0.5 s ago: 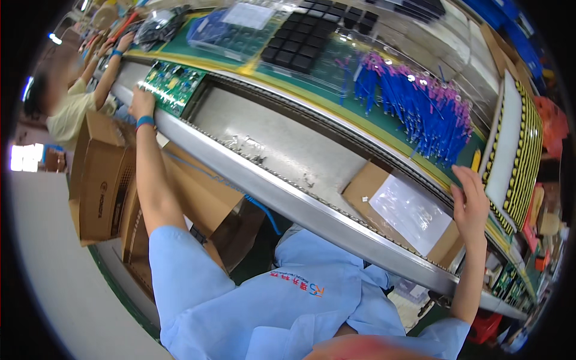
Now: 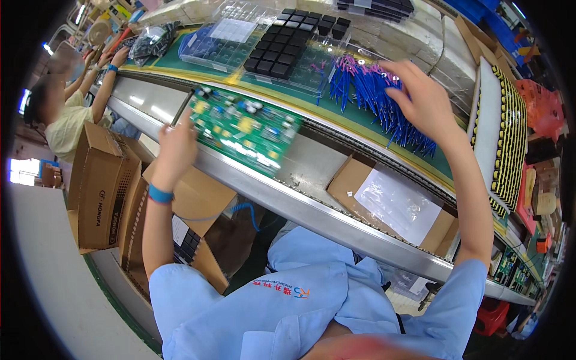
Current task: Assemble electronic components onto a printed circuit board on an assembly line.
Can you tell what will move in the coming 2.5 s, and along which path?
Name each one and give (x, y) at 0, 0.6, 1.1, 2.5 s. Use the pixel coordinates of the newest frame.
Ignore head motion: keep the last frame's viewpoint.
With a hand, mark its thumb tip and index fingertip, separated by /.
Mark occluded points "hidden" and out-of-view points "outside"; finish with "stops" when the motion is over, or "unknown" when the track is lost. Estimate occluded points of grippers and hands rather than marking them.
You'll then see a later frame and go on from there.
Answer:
green circuit board panel: (244, 129) (378, 191) stops
left hand: (191, 133)/(190, 108) (340, 113)/(353, 96) (319, 24)/(333, 11) (336, 202)/(360, 180)
right hand: (392, 91)/(385, 66) (337, 34)/(338, 18) (394, 23)/(384, 15) (395, 238)/(393, 201)

